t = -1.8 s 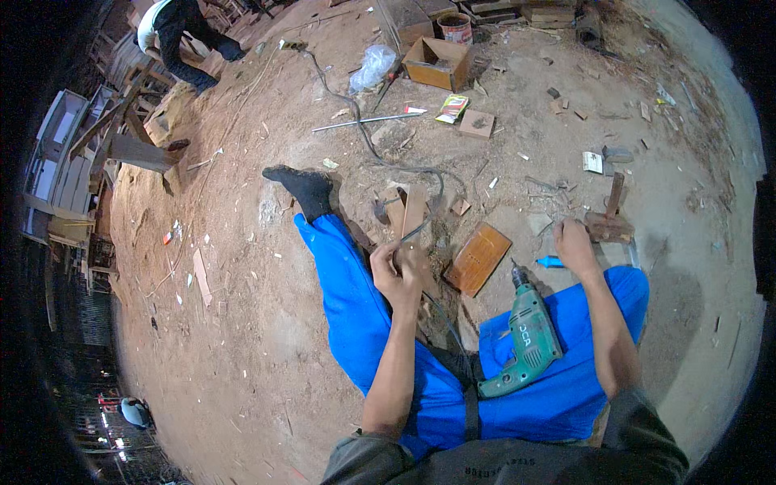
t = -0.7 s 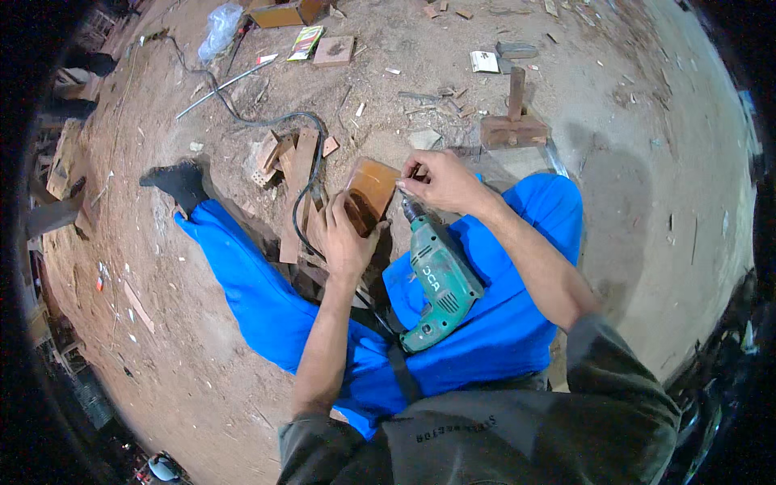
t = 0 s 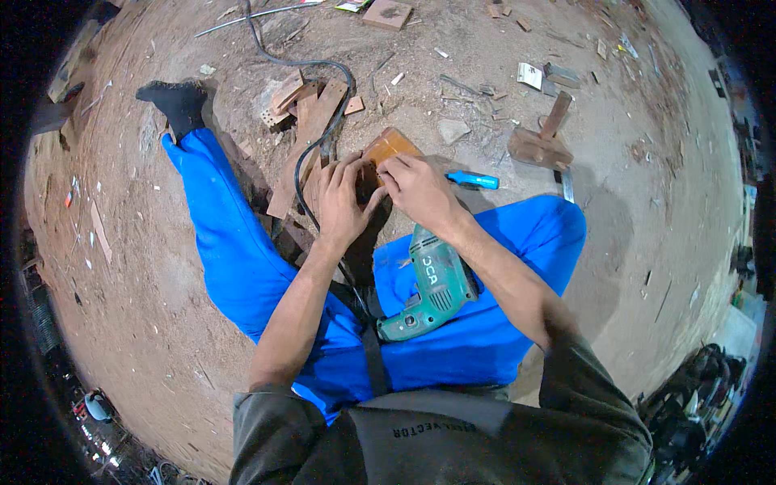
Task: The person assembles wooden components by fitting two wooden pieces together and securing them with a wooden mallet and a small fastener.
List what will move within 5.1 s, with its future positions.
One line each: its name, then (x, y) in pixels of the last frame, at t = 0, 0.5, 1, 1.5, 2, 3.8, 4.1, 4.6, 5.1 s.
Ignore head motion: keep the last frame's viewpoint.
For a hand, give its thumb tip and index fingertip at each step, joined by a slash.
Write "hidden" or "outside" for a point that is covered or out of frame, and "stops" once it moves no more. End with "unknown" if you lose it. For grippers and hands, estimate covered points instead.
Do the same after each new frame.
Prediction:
crossed wooden slat frame: (306, 145) (306, 145) (306, 145) (306, 145) (306, 145) (313, 140) (286, 121) (287, 150) (307, 147)
left hand: (379, 190)/(364, 160) (371, 193)/(369, 171) (369, 181)/(367, 171) (383, 185)/(372, 162) (382, 180)/(380, 171) (289, 148)/(284, 152) (266, 145)/(274, 145) (272, 152)/(279, 151) (265, 154)/(258, 150)
right hand: (386, 177)/(386, 171) (385, 182)/(383, 179) (457, 132)/(456, 122) (473, 134)/(472, 125) (472, 142)/(477, 138) (466, 142)/(470, 139) (430, 149)/(427, 142) (335, 250)/(345, 205) (359, 180)/(364, 172)

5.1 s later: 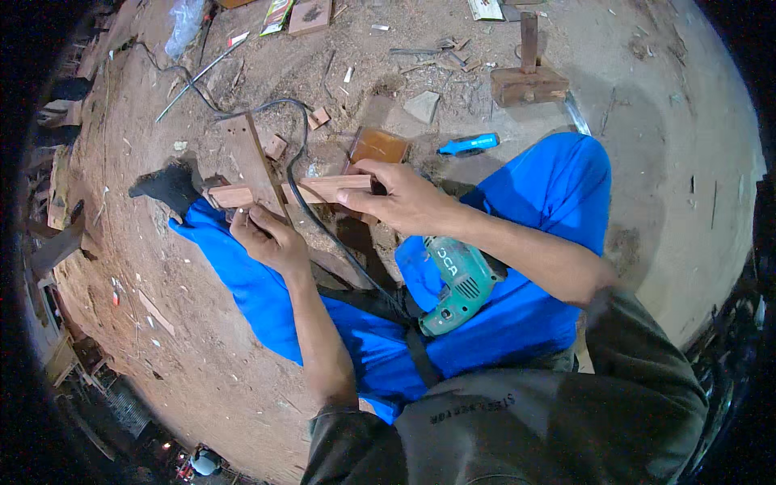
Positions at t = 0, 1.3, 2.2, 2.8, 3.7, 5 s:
varnished orange-brown wooden block: (377, 152) (377, 152) (335, 178) (266, 205) (296, 192) (311, 208)
crossed wooden slat frame: (281, 190) (225, 224) (241, 223) (281, 193) (333, 201) (336, 146)
black power cord: (304, 121) (418, 118) (373, 109) stops
left hand: (254, 208)/(247, 206) (216, 232)/(221, 226) (237, 212)/(248, 194) (271, 193)/(278, 187) (328, 182)/(315, 168) (288, 240)/(299, 233)
right hand: (341, 202)/(349, 186) (431, 133)/(428, 112) (378, 194)/(360, 148) (283, 225)/(284, 188) (322, 201)/(322, 155) (348, 198)/(306, 169)

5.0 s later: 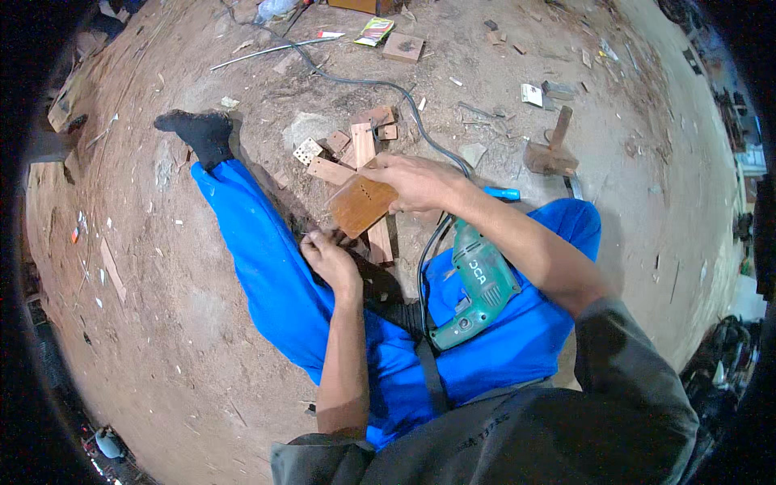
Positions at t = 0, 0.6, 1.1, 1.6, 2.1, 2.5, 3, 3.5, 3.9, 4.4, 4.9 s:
varnished orange-brown wooden block: (363, 204) (367, 199) (384, 205) (386, 199) (390, 198) (391, 197) (396, 198) (400, 197) (403, 196) (392, 203) (395, 201)
left hand: (314, 231)/(323, 230) (338, 213)/(336, 215) (358, 216)/(355, 220) (385, 207)/(379, 202) (392, 205)/(387, 200) (391, 205)/(386, 198) (380, 204)/(375, 198) (382, 206)/(376, 202) stops
right hand: (392, 208)/(364, 170) (405, 203)/(360, 165) (424, 198)/(385, 172) (418, 200)/(384, 174) (422, 224)/(399, 172) (413, 225)/(402, 171) (427, 196)/(411, 178) (430, 191)/(413, 180) (427, 190)/(422, 184) (388, 188)/(388, 182) (391, 194)/(390, 186)

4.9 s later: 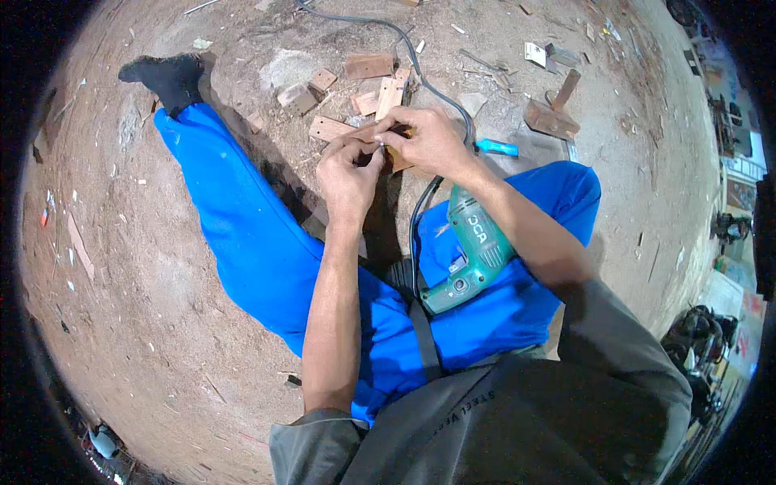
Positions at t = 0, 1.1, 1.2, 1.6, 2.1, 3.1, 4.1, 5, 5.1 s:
wooden mallet: (552, 118) (552, 118) (552, 118) (552, 118) (552, 118) (508, 89) (418, 117) (417, 123) (426, 125)
left hand: (375, 154)/(369, 149) (377, 155)/(366, 136) (376, 153)/(365, 133) (370, 151)/(359, 138) (373, 145)/(361, 146) (380, 145)/(368, 147) stops
right hand: (382, 139)/(381, 130) (378, 153)/(376, 136) (378, 154)/(375, 136) (381, 155)/(369, 138) (479, 84)/(478, 63) (545, 135)/(544, 127) (437, 170)/(441, 148) (442, 170)/(447, 150) (442, 173)/(447, 155)

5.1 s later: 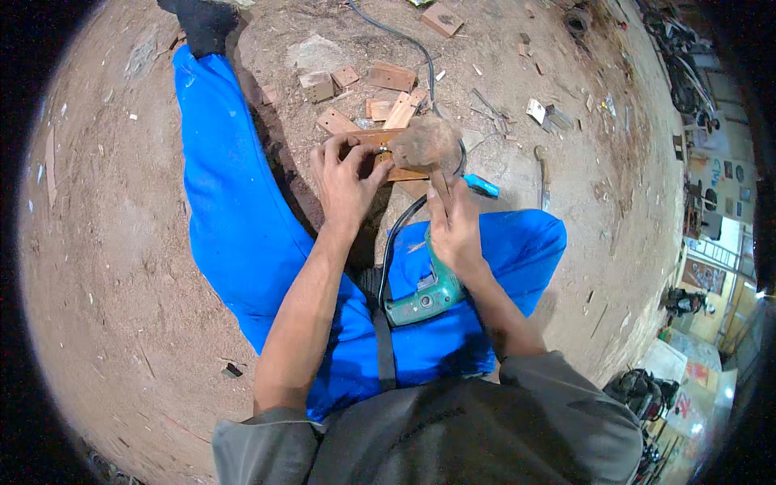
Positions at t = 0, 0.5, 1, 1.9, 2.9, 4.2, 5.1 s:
wooden mallet: (426, 147) (414, 151) (427, 147) (494, 178) (437, 122) (419, 124) (461, 131)
left hand: (381, 164)/(369, 151) (384, 168)/(366, 141) (385, 170)/(367, 140) (386, 169)/(364, 137) (394, 172)/(362, 131) (393, 173)/(358, 132) (399, 168)/(364, 126)
right hand: (432, 194)/(440, 179) (421, 192)/(433, 176) (430, 200)/(432, 188) (441, 205)/(447, 181) (433, 203)/(428, 169) (415, 182)/(423, 170) (426, 177)/(429, 161)

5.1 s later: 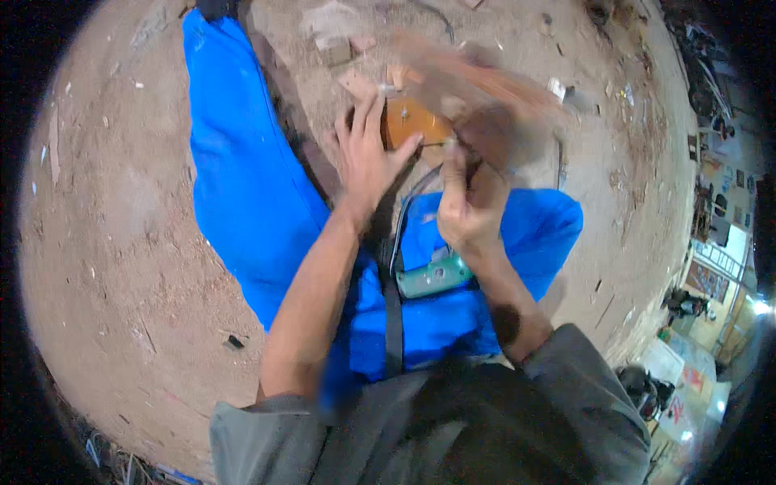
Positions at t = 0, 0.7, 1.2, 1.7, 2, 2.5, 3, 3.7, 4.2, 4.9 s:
varnished orange-brown wooden block: (410, 122) (392, 125) (391, 129) (394, 125) (389, 123) (390, 120) (388, 117) (387, 117) (394, 117) (399, 110)
wooden mallet: (479, 99) (428, 106) (424, 112) (437, 114) (421, 102) (415, 96) (411, 87) (430, 92) (413, 94) (535, 80)
left hand: (414, 136)/(378, 92) (412, 146)/(377, 103) (414, 138)/(379, 96) (415, 144)/(374, 94) (413, 143)/(365, 93) (416, 143)/(363, 88) stops
right hand: (442, 143)/(445, 127) (428, 162)/(431, 144) (429, 153)/(433, 141) (439, 158)/(439, 144) (428, 149)/(436, 153) (422, 149)/(423, 144) (418, 154)/(422, 141) (419, 152)/(413, 139) (423, 155)/(424, 139) (424, 132)/(434, 101)

